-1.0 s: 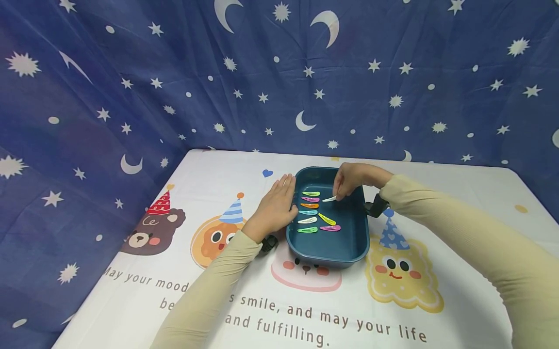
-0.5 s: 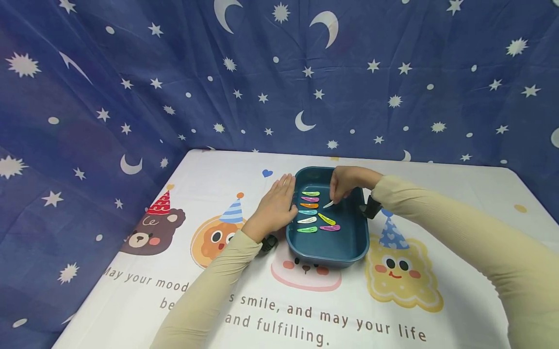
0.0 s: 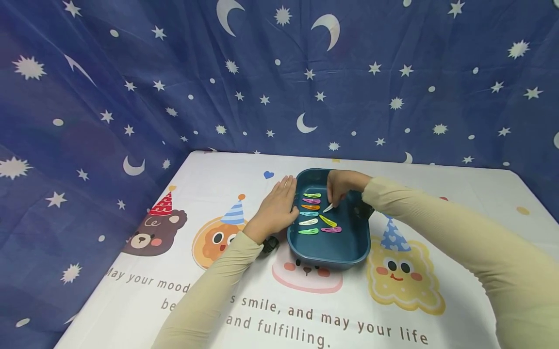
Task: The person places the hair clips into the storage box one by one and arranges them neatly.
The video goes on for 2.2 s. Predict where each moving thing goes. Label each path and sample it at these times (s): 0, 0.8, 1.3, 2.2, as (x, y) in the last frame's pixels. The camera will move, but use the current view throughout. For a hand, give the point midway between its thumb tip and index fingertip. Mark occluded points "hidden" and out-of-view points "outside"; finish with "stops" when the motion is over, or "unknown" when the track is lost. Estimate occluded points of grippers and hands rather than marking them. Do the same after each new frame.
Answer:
right hand: (332, 205) (336, 212) (339, 208) (342, 194)

